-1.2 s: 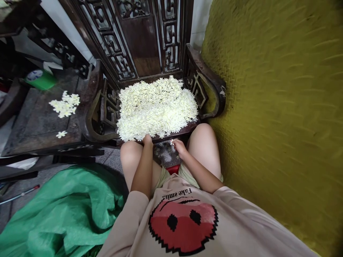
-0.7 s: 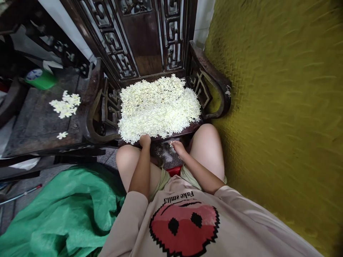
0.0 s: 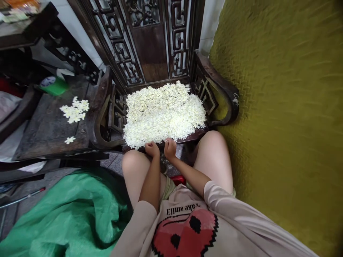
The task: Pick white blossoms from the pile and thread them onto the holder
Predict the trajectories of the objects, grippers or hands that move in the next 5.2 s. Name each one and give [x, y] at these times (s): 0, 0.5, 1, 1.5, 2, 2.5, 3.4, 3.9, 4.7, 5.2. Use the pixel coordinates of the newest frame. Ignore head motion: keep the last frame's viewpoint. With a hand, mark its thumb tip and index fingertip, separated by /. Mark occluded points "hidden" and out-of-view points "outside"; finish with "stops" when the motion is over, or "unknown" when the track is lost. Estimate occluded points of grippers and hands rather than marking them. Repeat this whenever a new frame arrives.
small white blossom: hidden hidden hidden hidden [171, 135] [181, 151] [174, 153] [175, 153] [173, 152] [172, 152]
left hand: [151, 143]/[152, 143] [154, 140]/[153, 140] [154, 135]/[152, 135] [153, 138]/[151, 137] [150, 142]/[143, 139] [177, 158]/[176, 156] [174, 153]/[173, 154] [175, 153]/[172, 157] [171, 153]/[171, 152] [171, 152]/[170, 153]
right hand: [167, 142]/[164, 142] [162, 137]/[159, 136] [161, 131]/[159, 130] [164, 137]/[161, 136] [171, 135]/[169, 136] [181, 152]/[183, 151] [175, 154]/[175, 153] stops

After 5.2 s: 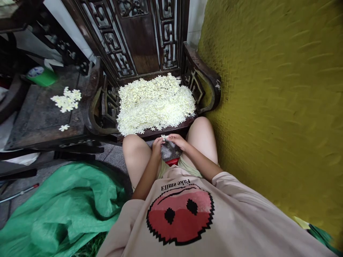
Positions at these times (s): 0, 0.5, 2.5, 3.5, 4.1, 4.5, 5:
small white blossom: hidden hidden [123, 111] [167, 138] stops
left hand: [163, 137]/[163, 139] [164, 138]/[163, 139] [127, 111]/[126, 110] [166, 139]/[166, 141] stops

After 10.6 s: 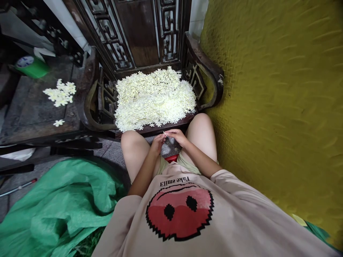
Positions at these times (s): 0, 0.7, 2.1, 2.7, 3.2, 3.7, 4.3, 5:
right hand: [166, 134]/[164, 133] [166, 134]/[164, 132] [166, 134]/[164, 134] [165, 135]/[165, 136] [167, 136]/[167, 138] [170, 130]/[170, 133] [170, 126]/[170, 126] [166, 133]/[165, 133]

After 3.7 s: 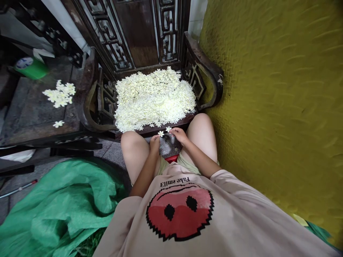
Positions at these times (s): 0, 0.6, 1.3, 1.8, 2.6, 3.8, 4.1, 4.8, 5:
right hand: [170, 130]/[170, 133] [170, 126]/[170, 127] [166, 133]/[165, 133] stops

